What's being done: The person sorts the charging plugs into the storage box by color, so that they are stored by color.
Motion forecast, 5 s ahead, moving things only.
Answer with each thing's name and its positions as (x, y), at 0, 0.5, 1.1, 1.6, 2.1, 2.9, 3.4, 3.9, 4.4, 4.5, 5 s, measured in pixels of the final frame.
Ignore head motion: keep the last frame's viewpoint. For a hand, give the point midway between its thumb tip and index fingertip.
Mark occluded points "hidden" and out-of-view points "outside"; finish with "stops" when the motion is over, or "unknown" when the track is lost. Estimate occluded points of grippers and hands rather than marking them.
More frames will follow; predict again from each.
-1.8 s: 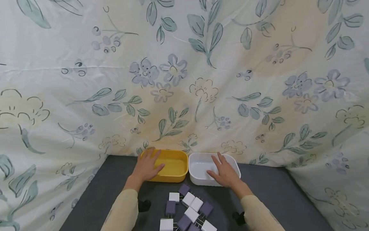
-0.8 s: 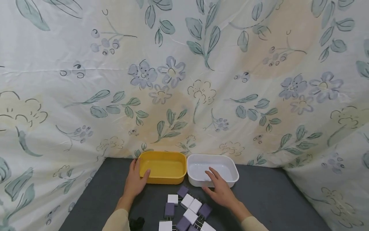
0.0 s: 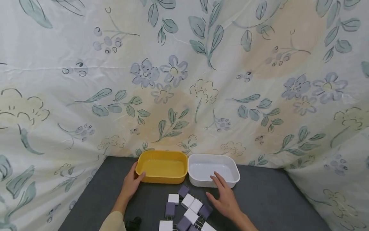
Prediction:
purple charging plug: (206, 210) (206, 210) (206, 210) (206, 209) (206, 209) (206, 209) (206, 207) (204, 203) (198, 199) (197, 197) (189, 193)
right hand: (210, 185) (213, 190) (209, 203) (208, 209) (208, 211) (209, 209) (209, 208) (206, 204) (201, 200) (200, 198) (193, 195)

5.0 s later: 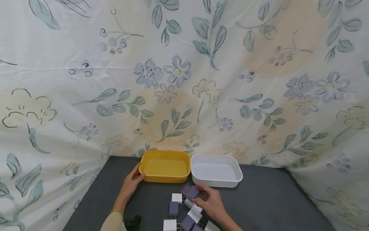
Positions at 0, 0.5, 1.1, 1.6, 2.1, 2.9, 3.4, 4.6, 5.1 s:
purple charging plug: (193, 192) (188, 185) (184, 178) (181, 172) (181, 169) (181, 166) (181, 168) (180, 171) (180, 171)
right hand: (196, 194) (191, 185) (186, 179) (183, 173) (183, 170) (183, 165) (186, 164) (189, 168) (190, 174)

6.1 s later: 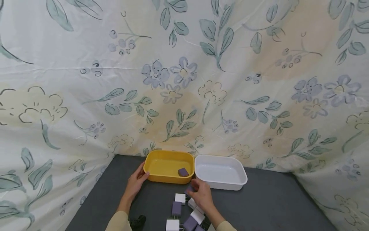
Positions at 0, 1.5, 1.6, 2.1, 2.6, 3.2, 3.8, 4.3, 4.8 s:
purple charging plug: (190, 191) (190, 191) (190, 191) (190, 188) (189, 184) (188, 181) (187, 174) (186, 169) (186, 169)
right hand: (190, 188) (191, 190) (191, 190) (192, 186) (191, 181) (190, 178) (189, 172) (187, 168) (187, 167)

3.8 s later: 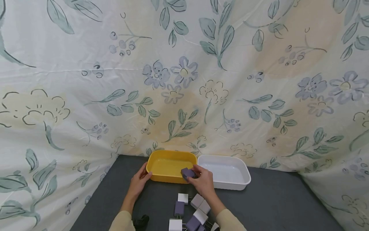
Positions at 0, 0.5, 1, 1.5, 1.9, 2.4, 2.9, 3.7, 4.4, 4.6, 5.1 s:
purple charging plug: (189, 174) (188, 169) (188, 169) (184, 165) (171, 171) stops
right hand: (191, 172) (189, 168) (189, 167) (186, 163) (186, 163) (190, 162) (187, 169) (184, 180) (182, 188) (182, 190) (180, 196)

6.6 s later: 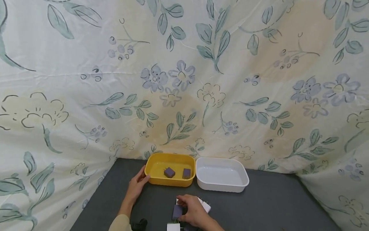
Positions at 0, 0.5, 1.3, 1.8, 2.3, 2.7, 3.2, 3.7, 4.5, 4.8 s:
purple charging plug: (178, 211) (177, 211) (177, 204) (177, 196) (180, 184) (183, 177) (184, 176) (181, 177) stops
right hand: (178, 210) (178, 210) (179, 201) (180, 192) (183, 180) (187, 174) (189, 170) (190, 174) (183, 190) (182, 197)

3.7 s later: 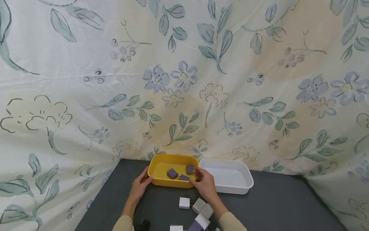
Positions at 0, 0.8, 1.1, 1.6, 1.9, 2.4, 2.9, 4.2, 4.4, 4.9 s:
white charging plug: (184, 203) (184, 203) (184, 203) (184, 204) (184, 204) (184, 202) (188, 197) (205, 181) (208, 179) (212, 176)
right hand: (193, 175) (186, 192) (184, 198) (185, 203) (186, 204) (187, 200) (190, 195) (210, 179) (213, 178) (216, 175)

